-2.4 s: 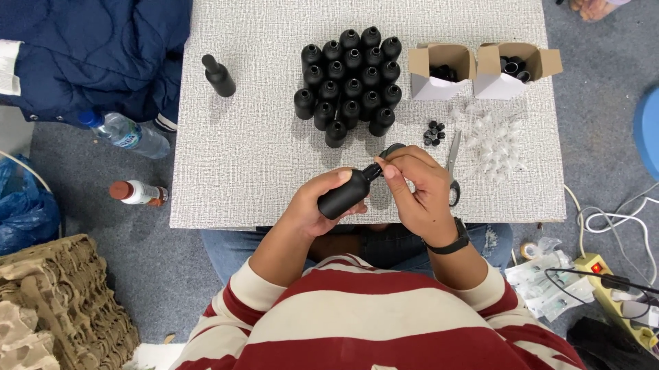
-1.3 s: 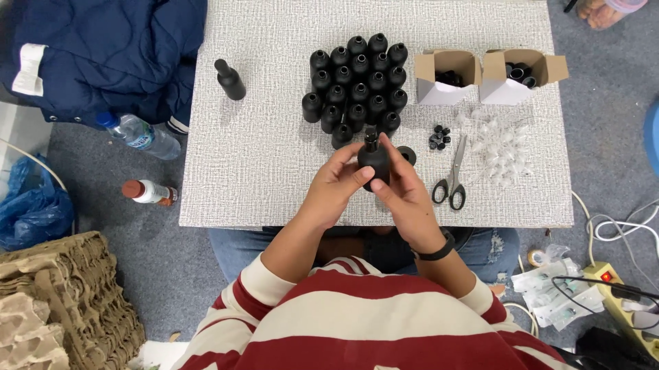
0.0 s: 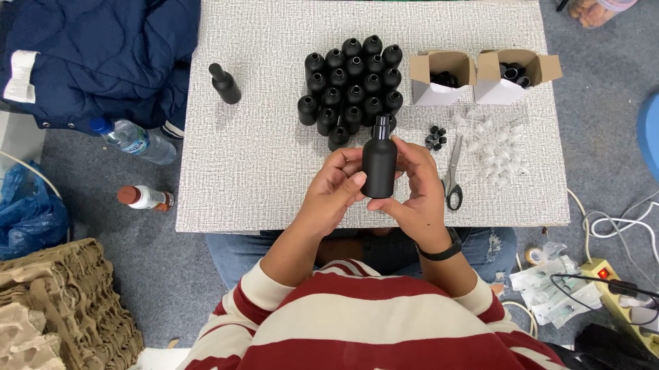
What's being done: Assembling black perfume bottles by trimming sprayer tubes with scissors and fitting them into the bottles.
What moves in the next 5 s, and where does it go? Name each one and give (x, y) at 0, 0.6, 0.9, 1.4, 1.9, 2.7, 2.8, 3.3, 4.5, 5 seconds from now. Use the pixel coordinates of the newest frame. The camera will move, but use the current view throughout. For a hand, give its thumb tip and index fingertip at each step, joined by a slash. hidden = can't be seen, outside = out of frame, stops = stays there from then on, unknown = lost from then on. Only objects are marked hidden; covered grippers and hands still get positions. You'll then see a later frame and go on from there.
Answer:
left hand: (365, 175)/(370, 150) (365, 181)/(365, 152) (375, 193)/(372, 158) (377, 186)/(382, 156) (365, 179)/(378, 160) (372, 189)/(380, 166) (367, 183)/(378, 164) (370, 183)/(384, 167) (364, 192)/(381, 165) (362, 182)/(378, 165)

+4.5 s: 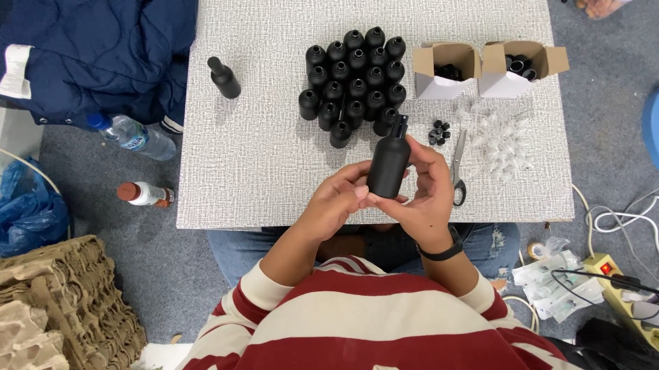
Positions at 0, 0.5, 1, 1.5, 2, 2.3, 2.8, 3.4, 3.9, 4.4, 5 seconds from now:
black perfume bottle with sprayer: (389, 162) (378, 165) (379, 170) (380, 174) (383, 178) (383, 175) (384, 177) (381, 179) (377, 174) (380, 173) (385, 171)
left hand: (367, 190)/(385, 161) (365, 179)/(381, 161) (366, 188)/(372, 160) (371, 196)/(385, 170) (365, 194)/(385, 172) (367, 192)/(380, 169) (365, 188)/(380, 168) (370, 190)/(383, 170) (371, 191)/(364, 155) (362, 177)/(361, 153) (359, 177)/(356, 155)
right hand: (372, 195)/(414, 141) (369, 199)/(403, 145) (365, 200)/(405, 148) (367, 208)/(407, 153) (358, 220)/(401, 151) (362, 214)/(403, 149) (363, 219)/(405, 151) (363, 214)/(403, 158) (362, 205)/(381, 155) (385, 196)/(398, 150) (403, 191)/(408, 149)

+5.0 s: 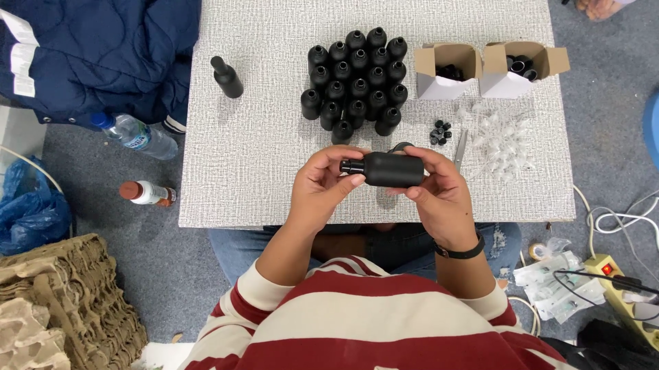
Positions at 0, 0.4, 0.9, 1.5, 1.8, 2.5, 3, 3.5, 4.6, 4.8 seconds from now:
left hand: (362, 175)/(358, 154) (356, 173)/(355, 153) (354, 175)/(349, 148) (355, 176)/(348, 151) (353, 174)/(346, 151) (353, 172)/(347, 153) (353, 170)/(350, 147) (353, 168)/(350, 146) (351, 168)/(343, 148) (351, 169)/(343, 150)

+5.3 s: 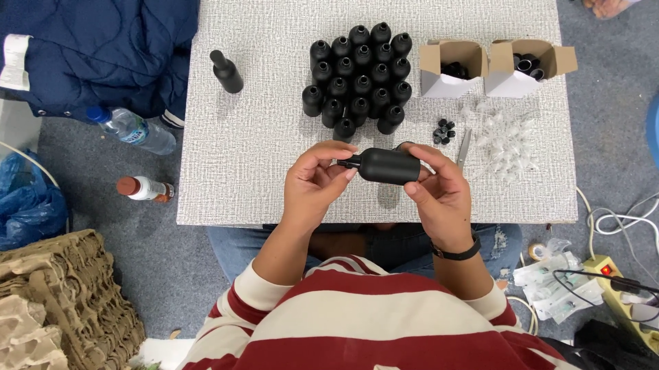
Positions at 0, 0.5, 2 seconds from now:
right hand: (409, 183)/(416, 151) (408, 188)/(419, 176) (402, 189)/(413, 154)

